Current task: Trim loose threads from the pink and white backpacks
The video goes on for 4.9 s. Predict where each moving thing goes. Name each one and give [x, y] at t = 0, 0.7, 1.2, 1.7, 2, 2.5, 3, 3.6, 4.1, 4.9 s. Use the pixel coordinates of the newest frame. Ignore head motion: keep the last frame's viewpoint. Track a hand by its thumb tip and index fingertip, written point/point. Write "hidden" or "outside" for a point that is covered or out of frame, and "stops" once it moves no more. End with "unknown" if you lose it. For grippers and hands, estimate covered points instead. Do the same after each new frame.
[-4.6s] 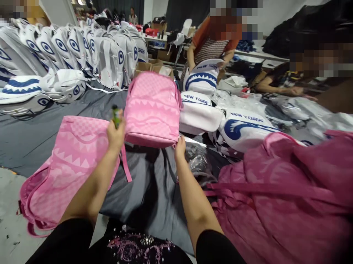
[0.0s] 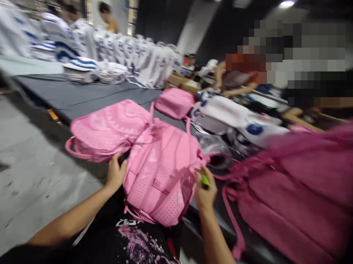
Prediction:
pink checkered backpack: [163, 172] [166, 163] [173, 171] [183, 174] [174, 161] [171, 154] [171, 154] [171, 154] [167, 168] [171, 171]
green pen-shaped thread trimmer: [205, 179] [185, 184] [181, 180] [197, 195] [220, 195] [214, 193] [210, 191] [211, 189] [206, 189] [223, 194]
left hand: [133, 159]/[132, 155] [184, 176]/[184, 176] unknown
right hand: [193, 173]/[196, 166] [181, 180]/[185, 173] [182, 177]/[180, 172] [192, 187]/[196, 182] [213, 185]/[214, 184] [207, 182]/[204, 185] [202, 181]/[199, 183] [204, 180]/[199, 183] [202, 180]/[196, 184] [217, 183]/[220, 176]

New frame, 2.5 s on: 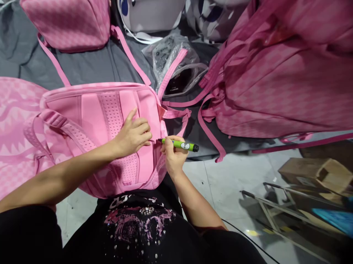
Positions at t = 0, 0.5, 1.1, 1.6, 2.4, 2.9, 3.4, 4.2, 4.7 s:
pink checkered backpack: [105, 139] [107, 137] [106, 137] [116, 155] [108, 178] [119, 194] [125, 166] [128, 161] [127, 159]
green pen-shaped thread trimmer: [179, 144] [176, 143] [175, 141] [172, 141] [182, 165] [144, 171] [145, 172] [151, 141] [144, 142]
left hand: [153, 141]/[146, 141] [151, 140]/[145, 141] [152, 140]/[145, 140] [152, 142]/[146, 138] [145, 148]/[140, 141] [115, 146]/[117, 146] [126, 135]/[129, 93] [132, 128]/[134, 97] [130, 125]/[133, 103]
right hand: [167, 138]/[166, 140] [162, 138]/[161, 139] [162, 136]/[162, 139] [162, 135]/[160, 141] [168, 156]/[169, 139] [132, 158]/[123, 149] [133, 170]/[126, 160] [135, 140]/[135, 139] [137, 146]/[133, 139]

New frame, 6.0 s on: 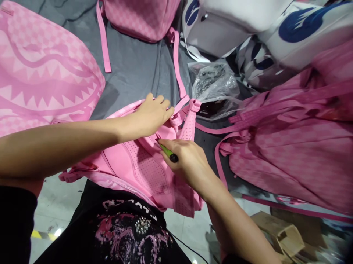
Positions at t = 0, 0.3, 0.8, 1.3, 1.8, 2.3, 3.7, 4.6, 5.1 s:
pink checkered backpack: [141, 158] [139, 157] [141, 157] [143, 157] [143, 158] [144, 157] [136, 155] [149, 147] [144, 151]
green pen-shaped thread trimmer: [167, 151] [168, 149] [159, 142] [160, 144] [153, 140] [154, 140] [210, 111] [227, 109] [206, 175]
left hand: [159, 123]/[168, 113] [152, 129]/[174, 109] [144, 124]/[171, 100] [135, 118]/[166, 101] [139, 116]/[166, 101] [142, 117]/[166, 101] [134, 111]/[160, 103] [133, 112]/[161, 102] [185, 138]/[176, 130]
right hand: [164, 150]/[158, 147] [161, 147]/[156, 139] [153, 141]/[148, 132] [154, 142]/[149, 132] [147, 137]/[144, 128] [146, 136]/[143, 127] [208, 113]/[210, 107] [226, 112]/[224, 109] [204, 157]/[197, 153]

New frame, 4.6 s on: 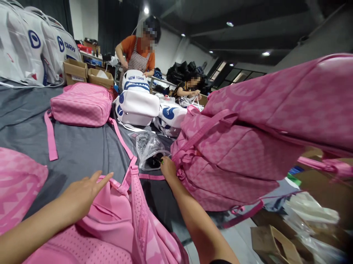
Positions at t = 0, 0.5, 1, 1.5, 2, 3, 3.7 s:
pink checkered backpack: [113, 227] [105, 242] [88, 244] [88, 244] [88, 244] outside [103, 257]
green pen-shaped thread trimmer: [162, 161] [160, 243] outside outside [142, 263] [113, 214] [101, 207]
small black and pink card tag: hidden hidden outside outside outside [102, 213] hidden
left hand: [82, 198]/[110, 176] [127, 216]/[126, 204] unknown
right hand: [162, 163]/[160, 161] [151, 224]/[145, 222] outside outside [121, 262]/outside [114, 219]/[106, 214] [97, 212]/[96, 207]

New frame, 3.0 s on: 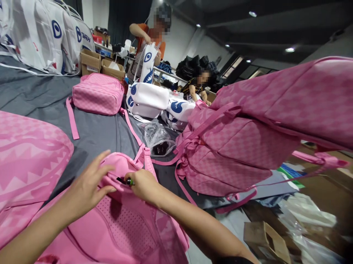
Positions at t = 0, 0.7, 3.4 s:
green pen-shaped thread trimmer: [129, 181] [120, 175] [133, 165]
left hand: [110, 182]/[110, 170] [96, 181]/[93, 174] unknown
right hand: [130, 184]/[124, 181] [117, 177]/[115, 175] [133, 164]/[127, 157]

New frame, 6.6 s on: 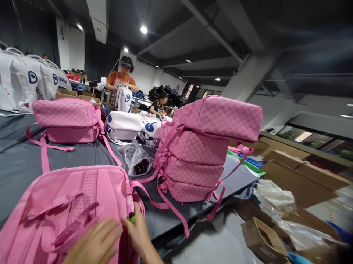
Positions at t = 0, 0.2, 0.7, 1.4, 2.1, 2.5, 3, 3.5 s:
pink shark-mouth backpack: [74, 216] [65, 212] [54, 236] [43, 256] [43, 228] [43, 218] [45, 214] [46, 213]
green pen-shaped thread trimmer: [132, 217] [123, 226] [122, 224] [116, 225] [128, 231] [123, 222] [120, 220] [121, 216]
left hand: [114, 243]/[118, 227] [108, 216]/[114, 209] [106, 214]/[105, 214] [91, 199]/[83, 188] [96, 222]/[93, 210] [98, 225]/[94, 220] [97, 220]/[94, 227] [96, 220]/[96, 225]
right hand: [124, 218]/[128, 203] [120, 233]/[122, 208] [116, 224]/[116, 207] [111, 222]/[113, 205] [139, 206]/[120, 215] [111, 218]/[115, 221] [106, 218]/[110, 219] [107, 215]/[112, 218]

